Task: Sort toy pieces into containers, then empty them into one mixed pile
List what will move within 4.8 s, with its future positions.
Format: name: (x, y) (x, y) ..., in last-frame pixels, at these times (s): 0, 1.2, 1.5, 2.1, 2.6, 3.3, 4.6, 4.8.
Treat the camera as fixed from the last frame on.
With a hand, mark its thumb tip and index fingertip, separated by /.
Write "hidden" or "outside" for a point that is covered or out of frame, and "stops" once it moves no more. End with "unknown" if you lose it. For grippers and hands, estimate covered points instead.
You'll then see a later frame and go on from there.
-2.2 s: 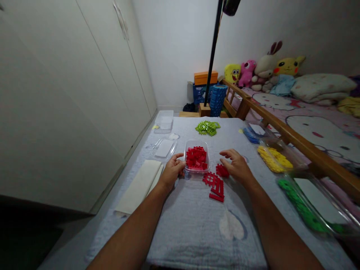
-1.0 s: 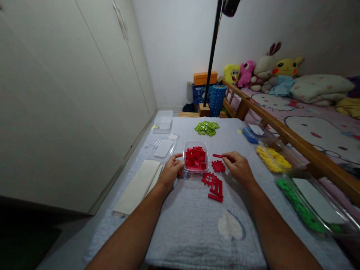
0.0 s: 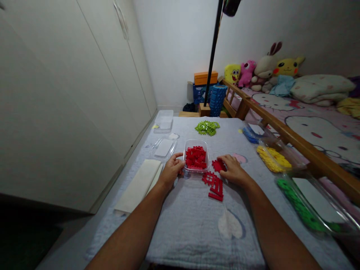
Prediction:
solid red toothed plate: (218, 165) (198, 163) stops
red toothed lattice piece: (209, 178) (209, 178) (209, 178) (211, 176) (220, 156) hidden hidden hidden
red toy stick: (220, 186) (220, 186) (220, 186) (220, 186) (220, 186) (220, 186) (222, 173) (220, 168)
red toy stick: (217, 184) (217, 184) (217, 184) (217, 184) (217, 184) (217, 184) (221, 176) (219, 171)
right hand: (221, 171)/(216, 161) (205, 161)/(204, 151) (217, 168)/(217, 168) (218, 173)/(216, 173) (225, 155)/(228, 157) (207, 144)/(207, 144) (224, 177)/(228, 176) (222, 171)/(225, 171)

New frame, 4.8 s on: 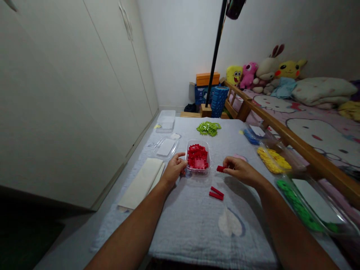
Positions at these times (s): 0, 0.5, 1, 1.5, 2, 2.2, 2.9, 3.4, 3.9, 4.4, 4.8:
red toy stick: (221, 167) (222, 165) (205, 148) hidden hidden hidden hidden hidden hidden hidden hidden
red toy stick: (220, 170) (222, 178) (222, 178) (220, 177) (211, 158) (197, 160) hidden hidden hidden hidden hidden
red toy stick: (217, 191) (217, 191) (217, 191) (217, 191) (217, 191) (217, 191) (215, 190) (219, 177) (206, 148) hidden hidden
right hand: (223, 171)/(226, 171) (224, 168)/(222, 169) (212, 151)/(203, 151) (226, 181)/(225, 179) (212, 162)/(211, 161) (199, 160)/(198, 160) (218, 191)/(220, 191) (223, 179)/(224, 180) (207, 149)/(208, 147) (218, 184)/(220, 184) (218, 196)/(218, 196)

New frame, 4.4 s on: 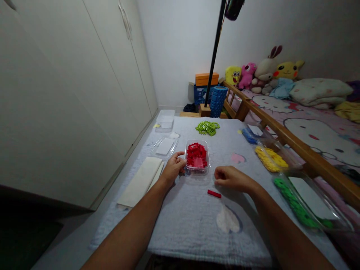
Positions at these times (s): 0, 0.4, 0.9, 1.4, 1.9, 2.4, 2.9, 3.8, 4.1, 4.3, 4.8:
clear lid with white label: (165, 146) (165, 146) (165, 146) (165, 146) (165, 146) (165, 146) (166, 146) (193, 144) (202, 152) (206, 151) (211, 154)
red toy stick: (214, 194) (212, 191) (201, 156) hidden hidden hidden hidden hidden hidden hidden hidden
left hand: (188, 160)/(186, 155) (188, 160)/(186, 155) (188, 161)/(186, 155) (188, 160)/(185, 155) (184, 158)/(182, 152) (174, 158)/(172, 150) (172, 158)/(163, 149) (194, 164)/(186, 149) (204, 175)/(197, 156) (203, 174)/(199, 158) (197, 164)/(201, 160)
right hand: (217, 182)/(218, 182) (216, 194)/(216, 194) (204, 159)/(198, 156) (210, 152)/(208, 152) (216, 159)/(213, 159) (216, 158)/(214, 159) (216, 158)/(213, 159) (214, 154)/(213, 158) (213, 153)/(214, 157) (217, 152)/(218, 156) (229, 151)/(222, 154)

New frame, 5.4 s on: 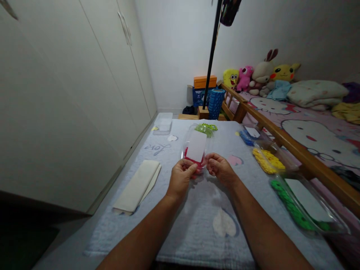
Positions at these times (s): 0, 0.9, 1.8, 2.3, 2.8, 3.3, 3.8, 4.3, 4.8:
clear lid with white label: (196, 147) (194, 152) (193, 156) (193, 156) (193, 156) (193, 155) stops
left hand: (199, 164)/(193, 167) (184, 158)/(182, 160) (184, 160)/(182, 159) (185, 160)/(184, 159) (185, 160)/(183, 159) (185, 160)/(183, 160) (187, 161)/(184, 159) stops
right hand: (209, 160)/(207, 159) (204, 159)/(204, 156) (202, 162)/(205, 155) (202, 162)/(205, 155) (201, 162)/(204, 155) (199, 165)/(205, 154) (201, 162)/(205, 154) stops

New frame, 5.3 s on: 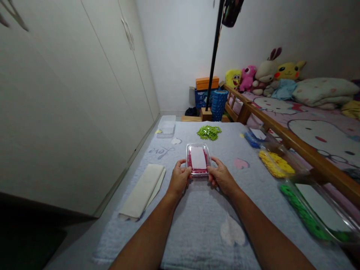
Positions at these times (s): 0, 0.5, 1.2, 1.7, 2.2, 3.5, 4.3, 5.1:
clear plastic container of red pieces: (199, 161) (200, 161) (209, 156) (225, 151) (231, 148) (234, 129) (233, 124) (234, 121)
clear lid with white label: (198, 157) (200, 158) (209, 151) (225, 148) (231, 144) (234, 126) (233, 121) (234, 118)
left hand: (192, 167)/(188, 162) (189, 163)/(188, 162) (191, 168)/(189, 163) (191, 169)/(190, 164) (204, 195)/(205, 184) (203, 165)/(205, 162) stops
right hand: (206, 166)/(209, 158) (210, 164)/(211, 158) (221, 160)/(221, 156) (230, 155)/(240, 150) (226, 158)/(234, 151) (232, 136)/(228, 135) (230, 135)/(225, 134) (231, 132)/(231, 129)

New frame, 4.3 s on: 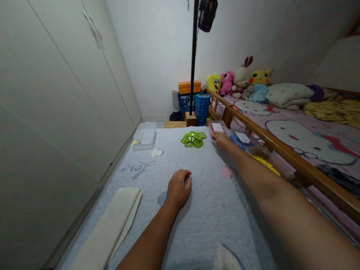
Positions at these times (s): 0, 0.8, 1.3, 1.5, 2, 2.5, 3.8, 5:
clear plastic container of red pieces: (217, 130) (218, 126) (219, 126) (221, 126) (223, 126) (224, 126) (226, 126) (227, 125)
clear lid with white label: (217, 127) (218, 124) (219, 124) (221, 123) (223, 123) (224, 123) (226, 124) (227, 122)
right hand: (215, 140)/(211, 139) (216, 137)/(216, 133) (217, 135)/(216, 133) (218, 135)/(218, 132) (221, 137)/(220, 130) unknown

